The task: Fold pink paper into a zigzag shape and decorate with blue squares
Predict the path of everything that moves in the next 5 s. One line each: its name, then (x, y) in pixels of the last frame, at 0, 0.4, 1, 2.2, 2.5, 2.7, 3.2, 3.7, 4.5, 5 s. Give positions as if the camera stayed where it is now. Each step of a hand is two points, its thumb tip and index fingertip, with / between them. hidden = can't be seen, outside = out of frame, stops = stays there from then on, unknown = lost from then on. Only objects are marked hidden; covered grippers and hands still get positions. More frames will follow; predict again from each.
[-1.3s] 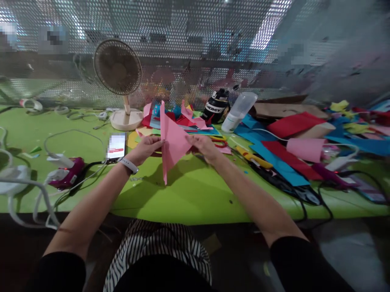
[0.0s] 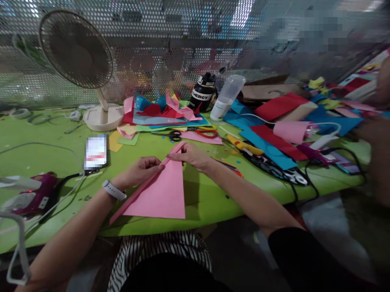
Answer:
pink folded paper triangle: (161, 192) (154, 169) (153, 155) (170, 164) (170, 164) (169, 165) (168, 165) stops
left hand: (166, 168)/(162, 174) (150, 149)/(147, 152) (142, 148)/(142, 151) (144, 180)/(147, 173) (146, 177)/(150, 174) (148, 179)/(151, 179) (151, 185)/(152, 182) (152, 181)/(150, 183) (151, 179)/(145, 184) (149, 179)/(145, 177)
right hand: (166, 158)/(169, 159) (167, 156)/(170, 155) (148, 184)/(157, 172) (186, 174)/(180, 175) (188, 175)/(180, 177) (182, 178)/(179, 177) (168, 182)/(167, 182) (167, 180)/(169, 182) (164, 177)/(169, 177) (164, 177)/(169, 176)

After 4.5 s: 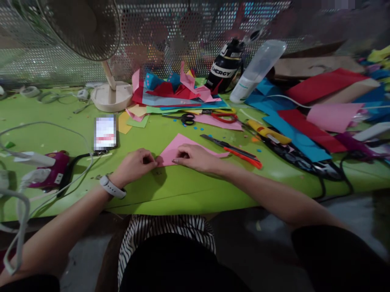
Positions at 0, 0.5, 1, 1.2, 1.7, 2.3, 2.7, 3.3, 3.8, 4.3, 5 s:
pink folded paper triangle: (176, 148) (175, 148) (178, 144) (179, 145) (184, 149) (180, 147) (177, 146) (184, 148) (173, 152) (183, 149) (173, 150)
left hand: (160, 162)/(153, 167) (158, 162)/(153, 160) (163, 171)/(178, 155) (184, 186)/(180, 156) (189, 193)/(183, 157) (188, 195)/(183, 158) (190, 196)/(182, 157) (185, 193)/(175, 156) (175, 198)/(162, 159) (171, 198)/(159, 160) (178, 180)/(171, 171)
right hand: (172, 161)/(178, 161) (173, 161)/(179, 160) (175, 160)/(179, 160) (179, 160)/(185, 160) (201, 154)/(207, 155) (191, 160)/(180, 148) (183, 158)/(178, 143) (205, 158)/(192, 140) (180, 156)/(174, 138) (218, 157)/(205, 139) (193, 162)/(198, 162)

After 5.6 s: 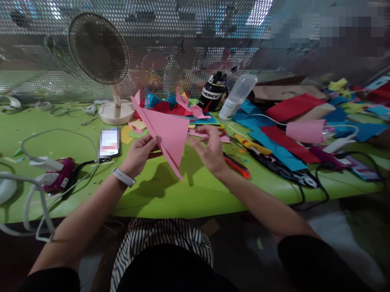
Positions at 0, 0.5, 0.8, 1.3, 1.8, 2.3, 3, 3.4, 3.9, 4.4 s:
pink folded paper triangle: (169, 136) (169, 143) (168, 146) (170, 148) (171, 147) (168, 151) (169, 149) (170, 149) (171, 150) (173, 153)
left hand: (163, 139)/(161, 143) (162, 143)/(160, 148) (162, 144)/(158, 150) (165, 148)/(161, 154) (165, 148)/(163, 154) (163, 145)/(159, 152) (164, 148)/(161, 154) (164, 147)/(163, 152) (165, 149)/(163, 152) (166, 150)/(166, 152)
right hand: (185, 138)/(190, 135) (169, 151)/(172, 156) (179, 153)/(174, 134) (174, 168)/(160, 167) (173, 168)/(161, 167) (182, 152)/(168, 148) (172, 169)/(160, 168) (172, 170)/(161, 171) (171, 172)/(161, 172) (174, 168)/(162, 169)

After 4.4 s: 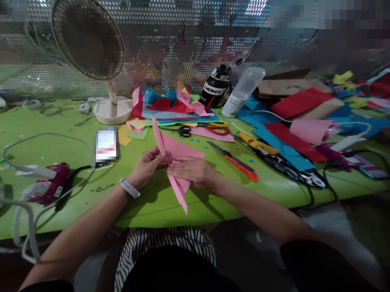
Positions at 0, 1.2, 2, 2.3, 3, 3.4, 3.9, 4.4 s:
pink folded paper triangle: (177, 157) (181, 158) (188, 168) (187, 169) (186, 162) (171, 143) stops
left hand: (170, 154)/(169, 156) (181, 169)/(184, 172) (183, 167)/(181, 177) (183, 167)/(181, 177) (181, 164)/(175, 176) (167, 150)/(168, 153) stops
right hand: (179, 173)/(165, 175) (179, 156)/(184, 152) (181, 154)/(183, 160) (181, 154)/(183, 160) (195, 139)/(187, 147) (194, 139)/(189, 142) (183, 147)/(186, 152) (195, 135)/(187, 149)

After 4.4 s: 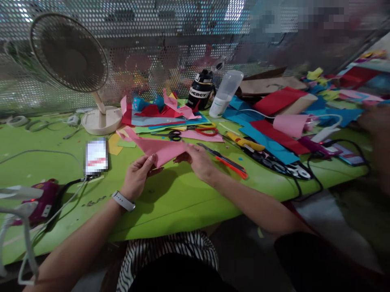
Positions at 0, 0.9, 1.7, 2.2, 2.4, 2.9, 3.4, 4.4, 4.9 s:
left hand: (155, 157)/(157, 161) (158, 160)/(160, 162) (157, 158)/(158, 159) (156, 158)/(157, 160) (162, 161)/(160, 160) (165, 165)/(162, 166) (166, 166)/(164, 164) (163, 164)/(164, 162) (162, 162)/(160, 160)
right hand: (182, 141)/(177, 155) (164, 165)/(164, 169) (184, 143)/(185, 153) (174, 150)/(180, 159) (174, 151)/(179, 159) (172, 156)/(175, 160) (170, 158)/(172, 160) (169, 161)/(170, 159) (186, 136)/(182, 142)

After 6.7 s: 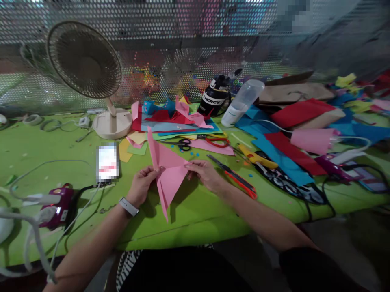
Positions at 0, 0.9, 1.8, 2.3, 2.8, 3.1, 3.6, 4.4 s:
pink folded paper triangle: (169, 170) (162, 162) (157, 165) (152, 159) (156, 161) stops
black-handled scissors: (179, 144) (179, 144) (186, 147) (194, 179) (190, 179) stops
left hand: (162, 169)/(162, 171) (154, 164)/(152, 162) (149, 163)/(149, 163) (141, 158)/(142, 158) (145, 160)/(146, 159) stops
right hand: (183, 167)/(185, 169) (199, 151)/(195, 154) (189, 154)/(191, 152) (193, 187)/(199, 184) (190, 187)/(196, 186) stops

